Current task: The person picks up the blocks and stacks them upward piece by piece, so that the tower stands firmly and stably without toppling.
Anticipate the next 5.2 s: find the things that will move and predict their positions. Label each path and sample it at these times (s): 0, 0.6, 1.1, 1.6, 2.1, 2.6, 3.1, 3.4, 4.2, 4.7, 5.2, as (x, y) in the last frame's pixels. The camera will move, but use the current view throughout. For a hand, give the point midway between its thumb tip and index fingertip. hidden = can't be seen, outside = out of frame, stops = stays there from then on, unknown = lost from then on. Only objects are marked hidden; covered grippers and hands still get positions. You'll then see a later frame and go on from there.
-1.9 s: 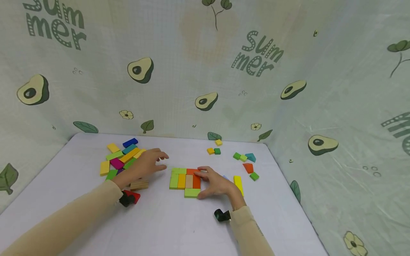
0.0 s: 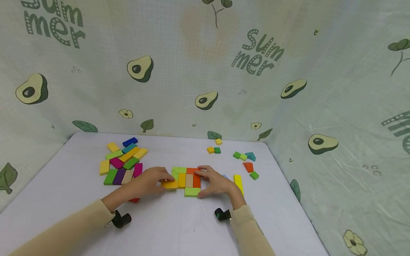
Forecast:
short orange-yellow block: (170, 185) (175, 192) stops
pale yellow block: (140, 153) (140, 153) (140, 153) (140, 153) (140, 153) (142, 152) (144, 154) (145, 155) (162, 167) (178, 179) (182, 178)
left hand: (169, 188) (174, 196) (177, 195) (175, 190) (146, 155) (143, 156) (144, 156) (146, 157) (165, 170) (181, 182) (183, 182)

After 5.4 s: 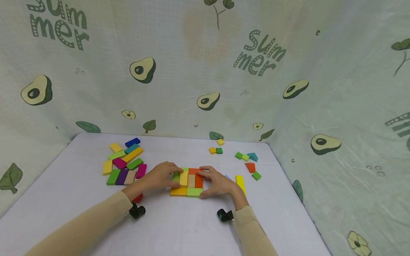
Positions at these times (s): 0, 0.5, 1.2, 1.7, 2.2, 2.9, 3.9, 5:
pale yellow block: (184, 178) (191, 178) stops
magenta block: (141, 171) (141, 171) (141, 171) (141, 171) (141, 171) (141, 171) (174, 175) (180, 179)
left hand: (183, 182) (190, 182) (192, 182) (192, 183) (167, 167) (142, 173) (177, 177) (181, 182)

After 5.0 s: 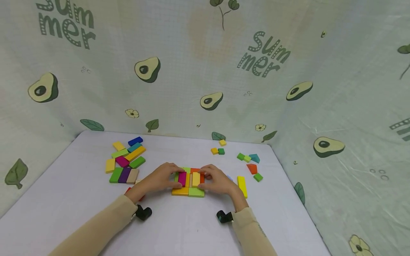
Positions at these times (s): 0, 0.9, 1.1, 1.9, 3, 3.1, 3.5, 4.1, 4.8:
long bright yellow block: (242, 186) (242, 186) (242, 186) (242, 186) (236, 176) (229, 174) (197, 173) (190, 172) (188, 172)
right hand: (198, 181) (198, 181) (198, 181) (220, 178) (242, 181) (234, 179) (202, 176) (198, 175) (197, 175)

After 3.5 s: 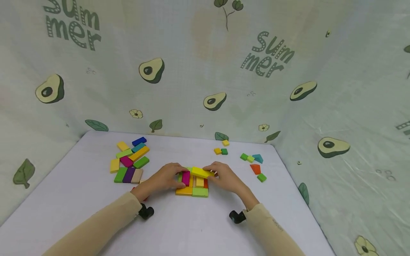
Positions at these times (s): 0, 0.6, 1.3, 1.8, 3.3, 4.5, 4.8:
long bright yellow block: (202, 173) (195, 172) (194, 172) (193, 173) (194, 172) (193, 172) (196, 172)
long orange-yellow block: (139, 154) (139, 154) (139, 154) (139, 154) (140, 152) (167, 159) (180, 171)
left hand: (187, 181) (187, 178) (187, 180) (187, 180) (137, 156) (163, 161) (176, 174)

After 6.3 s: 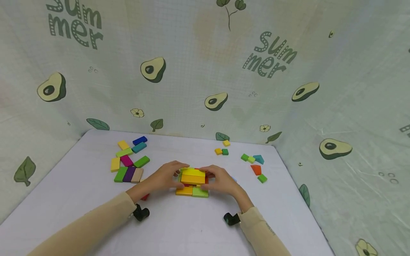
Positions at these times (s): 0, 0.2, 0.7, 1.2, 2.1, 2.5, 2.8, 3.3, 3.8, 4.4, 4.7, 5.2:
green block: (142, 161) (142, 161) (142, 161) (142, 161) (142, 161) (142, 161) (142, 161) (142, 161) (142, 161) (150, 163) (153, 165) (156, 167)
left hand: (187, 179) (187, 179) (187, 180) (188, 180) (188, 180) (188, 180) (188, 180) (185, 177) (148, 159) (151, 164) (152, 167) (156, 169)

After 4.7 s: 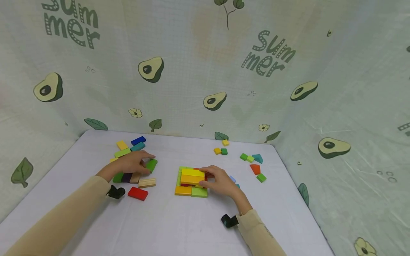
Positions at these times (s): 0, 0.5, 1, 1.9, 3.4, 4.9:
green block: (151, 166) (154, 167) (179, 168) (193, 173) stops
striped natural wood block: (147, 183) (147, 183) (147, 183) hidden (149, 181) (158, 178)
left hand: (151, 167) (155, 169) (180, 172) (190, 175) (152, 183) (160, 182)

